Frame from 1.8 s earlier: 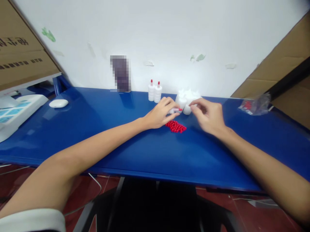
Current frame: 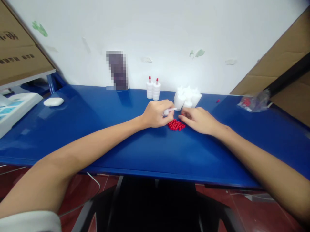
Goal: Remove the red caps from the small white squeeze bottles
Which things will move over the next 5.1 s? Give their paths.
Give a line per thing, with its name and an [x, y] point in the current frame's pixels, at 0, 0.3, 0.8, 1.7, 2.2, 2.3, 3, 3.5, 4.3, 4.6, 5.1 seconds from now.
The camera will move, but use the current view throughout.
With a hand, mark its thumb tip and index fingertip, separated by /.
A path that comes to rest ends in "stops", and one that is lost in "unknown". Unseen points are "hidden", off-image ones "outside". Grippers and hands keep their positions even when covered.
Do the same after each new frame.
small white squeeze bottle: [168, 112] [168, 111] [168, 112] [169, 112] [170, 111] [170, 112] [172, 111] [179, 107] [189, 104] hidden hidden
left hand: [172, 112]/[172, 113] [171, 111]/[171, 112] [172, 112]/[172, 113] [173, 112]/[171, 115] [175, 111]/[172, 113] [175, 112]/[173, 114] [181, 117]/[181, 108] [180, 114]/[181, 102] [175, 111]/[179, 111] [176, 111]/[181, 109] [178, 114]/[179, 115]
right hand: [180, 117]/[185, 120] [180, 118]/[184, 120] [181, 119]/[180, 121] [183, 118]/[178, 121] [184, 119]/[182, 123] [184, 119]/[181, 123] [181, 112]/[179, 113] [187, 107]/[185, 111] [196, 98]/[194, 99] [185, 109]/[185, 114] [179, 114]/[187, 120]

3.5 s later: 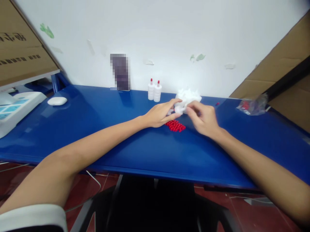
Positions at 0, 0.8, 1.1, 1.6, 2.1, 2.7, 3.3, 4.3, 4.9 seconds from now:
small white squeeze bottle: [180, 109] [189, 106] hidden hidden hidden hidden hidden hidden hidden
small red cap: hidden [179, 111] [180, 110] hidden hidden hidden [183, 117] [181, 120] hidden
left hand: [180, 115]/[182, 104] [176, 112]/[179, 112] [177, 113]/[181, 111] [178, 116]/[180, 116] [175, 110]/[180, 105] [176, 110]/[179, 106] [175, 111]/[179, 108] stops
right hand: [187, 108]/[186, 112] [196, 100]/[194, 101] [185, 110]/[185, 116] [180, 115]/[187, 121] [184, 114]/[189, 121] [183, 120]/[185, 121] [181, 120]/[186, 125] [183, 122]/[183, 123] [184, 120]/[182, 124]

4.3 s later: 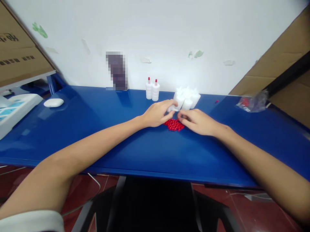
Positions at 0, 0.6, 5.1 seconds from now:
small white squeeze bottle: [155, 92] [155, 92] [167, 104]
small red cap: [156, 81] [156, 81] [169, 91]
right hand: [182, 121]/[181, 123] [182, 119]/[181, 123] [166, 95]/[163, 94]

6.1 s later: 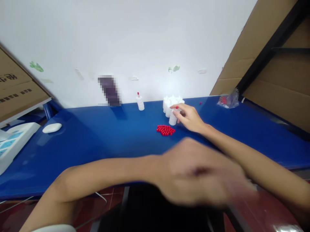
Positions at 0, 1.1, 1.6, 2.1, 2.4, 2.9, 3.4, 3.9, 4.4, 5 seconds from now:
small white squeeze bottle: [173, 117] [154, 114] [148, 111] [145, 110] [146, 110] [148, 112] [150, 112] [155, 114] [158, 116] [178, 108]
small red cap: [177, 107] [159, 113] [164, 116] [170, 120] [173, 122] [173, 126] hidden hidden hidden hidden
left hand: [234, 183]/[214, 166] [156, 109]/[155, 119] [148, 107]/[149, 116] [144, 103]/[148, 113] [144, 103]/[149, 115] [147, 103]/[150, 115] [151, 103]/[154, 114] [159, 110]/[156, 118] [164, 118]/[161, 116] [160, 112]/[157, 118]
right hand: [174, 112]/[171, 109] [157, 115]/[160, 117] [168, 110]/[176, 117] [174, 124]/[177, 125] [175, 124]/[174, 125] [175, 127]/[175, 129] [181, 115]/[186, 122] [178, 117]/[178, 119] [168, 119]/[167, 119] [182, 104]/[184, 111]

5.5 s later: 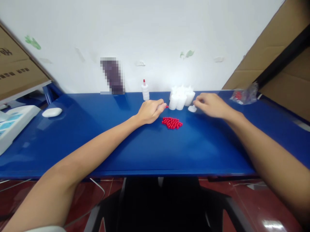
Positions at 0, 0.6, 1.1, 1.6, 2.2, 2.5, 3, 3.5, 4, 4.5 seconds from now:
small white squeeze bottle: [192, 108] [187, 105] hidden hidden hidden hidden hidden hidden hidden hidden
small white squeeze bottle: [161, 107] [161, 107] [166, 112] [167, 115] [168, 114] [168, 112] [163, 108] stops
small red cap: [167, 107] [166, 106] [172, 113] [174, 115] [174, 113] hidden hidden hidden [182, 119] [181, 120]
left hand: [165, 103]/[161, 111] [162, 105]/[163, 108] [168, 114]/[170, 109] [168, 115]/[168, 113] [169, 114]/[167, 113] [167, 113]/[170, 111] [165, 107]/[167, 106] stops
right hand: [194, 101]/[198, 107] [189, 102]/[190, 105] [179, 113]/[181, 113] [171, 117]/[173, 120] [171, 116]/[173, 120] [178, 107]/[187, 118] [180, 115]/[182, 118] [181, 118]/[192, 122] [184, 121]/[187, 122] [185, 123]/[186, 124]

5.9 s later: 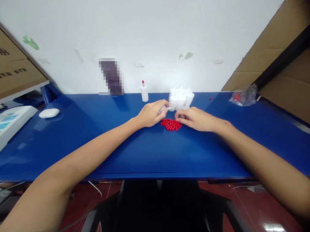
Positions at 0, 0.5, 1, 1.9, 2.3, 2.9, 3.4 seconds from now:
small white squeeze bottle: [163, 110] [163, 110] [167, 114] [174, 116] [172, 114] [187, 112] [196, 99]
small white squeeze bottle: hidden hidden hidden [159, 107] [160, 108] [149, 117] [147, 118]
small red cap: hidden hidden hidden [155, 125] [155, 125] [150, 132] [140, 133]
small red cap: hidden hidden hidden [158, 123] [158, 123] [154, 133] [147, 134]
left hand: [167, 110]/[168, 108] [168, 111]/[168, 108] [172, 118]/[171, 110] [165, 105]/[165, 109] [166, 107]/[163, 111] [155, 131]/[153, 126] [152, 133]/[149, 128]
right hand: [177, 120]/[178, 123] [176, 120]/[178, 122] [174, 113]/[173, 116] [179, 114]/[173, 110] [178, 116]/[168, 113] [185, 115]/[182, 112] [197, 99]/[196, 96]

